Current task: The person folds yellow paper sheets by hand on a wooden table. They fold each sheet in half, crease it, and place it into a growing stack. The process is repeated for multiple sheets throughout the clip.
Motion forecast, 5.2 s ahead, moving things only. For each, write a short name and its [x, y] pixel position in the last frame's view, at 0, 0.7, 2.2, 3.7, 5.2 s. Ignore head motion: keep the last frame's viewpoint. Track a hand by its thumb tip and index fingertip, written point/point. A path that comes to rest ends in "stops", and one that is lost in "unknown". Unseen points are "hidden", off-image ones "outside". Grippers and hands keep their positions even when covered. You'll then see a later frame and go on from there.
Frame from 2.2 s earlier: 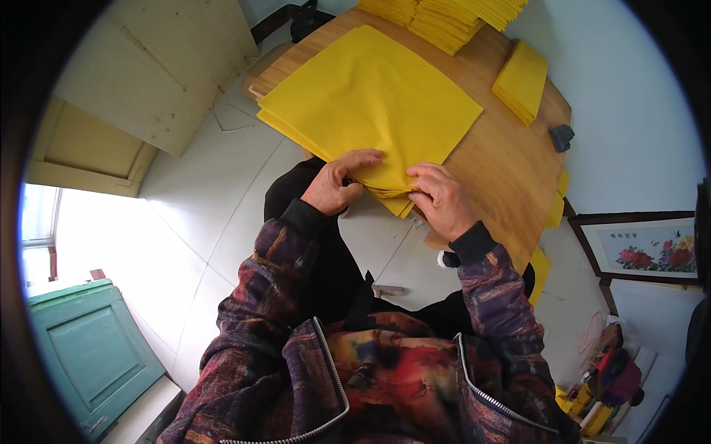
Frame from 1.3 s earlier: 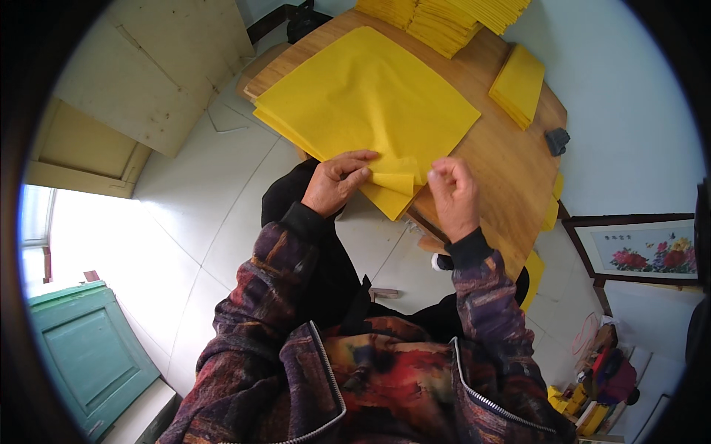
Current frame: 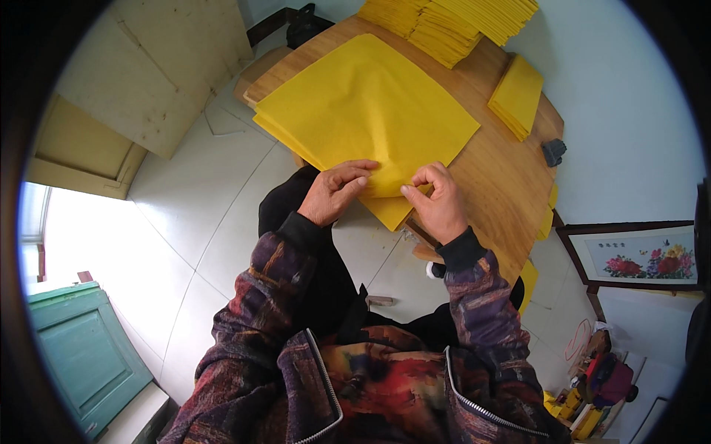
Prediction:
left hand: [365, 181]/[369, 183] [362, 179]/[368, 181] [366, 183]/[370, 174] [357, 174]/[361, 168] [359, 180]/[370, 167]
right hand: [406, 189]/[418, 188] [407, 188]/[415, 169] [414, 161]/[418, 156] [550, 157]/[554, 155] [405, 186]/[414, 188]

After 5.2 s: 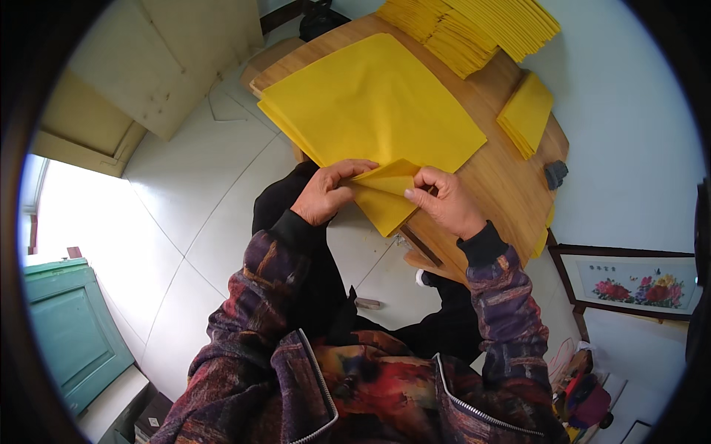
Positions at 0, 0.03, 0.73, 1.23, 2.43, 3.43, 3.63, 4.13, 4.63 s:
right hand: [406, 195]/[415, 197] [406, 192]/[415, 195] [401, 218]/[401, 216] [400, 206]/[410, 204] [396, 225]/[395, 218] [406, 199]/[407, 190] [396, 224]/[391, 215] [392, 211]/[401, 209] [400, 166]/[410, 166]

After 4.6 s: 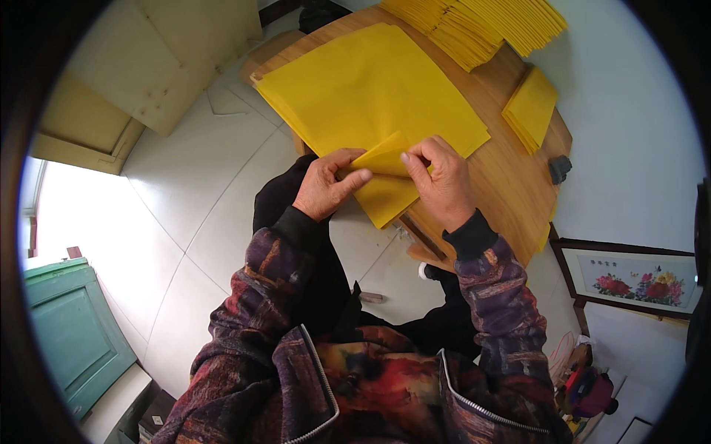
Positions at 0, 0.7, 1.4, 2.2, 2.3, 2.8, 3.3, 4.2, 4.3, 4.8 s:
right hand: [406, 160]/[416, 160] [397, 205]/[401, 204] [408, 164]/[416, 163] [396, 209]/[398, 207] [396, 207]/[398, 206] [393, 207]/[392, 204] [388, 203]/[397, 203] [393, 216]/[393, 213] [393, 212]/[393, 211] [387, 215]/[390, 208]

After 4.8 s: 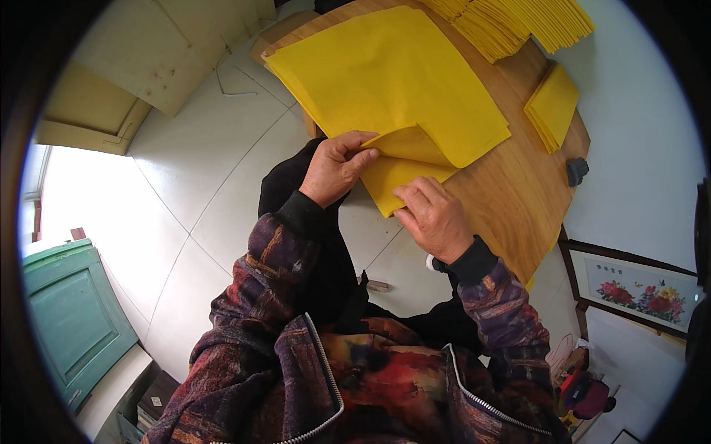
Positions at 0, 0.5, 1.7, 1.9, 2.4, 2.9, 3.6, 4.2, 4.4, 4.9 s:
sheaf of large yellow paper sheets: [389, 87] [403, 83] [391, 89] [391, 89] [390, 89] [389, 86] stops
left hand: [375, 155]/[376, 143] [359, 155]/[365, 144] [376, 152]/[378, 145] stops
right hand: [401, 207]/[405, 200] [560, 180]/[563, 180] [516, 198]/[518, 196] [418, 213]/[414, 198] [414, 200]/[417, 197] [420, 188]/[429, 187] [429, 149]/[436, 142] [409, 200]/[412, 198] [408, 197]/[416, 193] [417, 141]/[430, 146]

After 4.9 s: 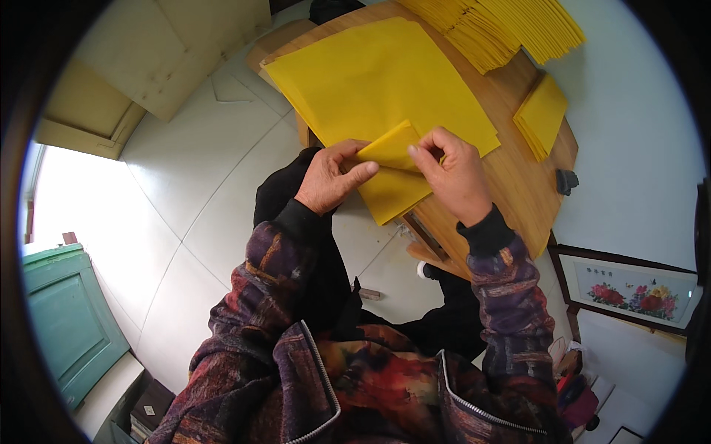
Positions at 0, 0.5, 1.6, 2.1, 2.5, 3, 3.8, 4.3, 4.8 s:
right hand: [412, 151]/[424, 156] [401, 215]/[400, 208] [419, 152]/[429, 149] [397, 212]/[396, 206] [394, 213]/[394, 209] [392, 207]/[403, 204] [393, 217]/[393, 209] [395, 207]/[400, 204] [396, 206]/[396, 203]

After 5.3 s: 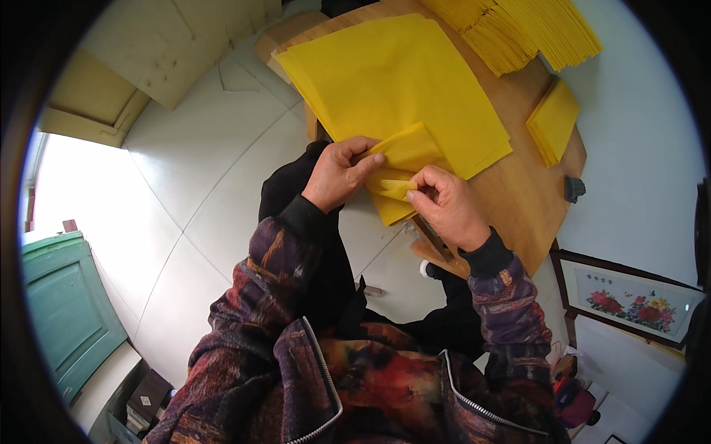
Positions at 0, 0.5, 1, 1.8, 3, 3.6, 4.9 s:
sheaf of large yellow paper sheets: [396, 95] [398, 92] [397, 93] [394, 92] [394, 95] [394, 95] [412, 91]
left hand: [383, 158]/[384, 153] [383, 158]/[387, 153] [383, 156]/[386, 155] [382, 156]/[386, 156] [384, 160]/[385, 151] [383, 163]/[385, 151] [366, 164]/[371, 154]
right hand: [410, 195]/[417, 194] [422, 183]/[425, 182] [425, 180]/[427, 179] [427, 177]/[427, 176] [406, 217]/[402, 208] [406, 214]/[411, 210] [560, 193]/[569, 193]

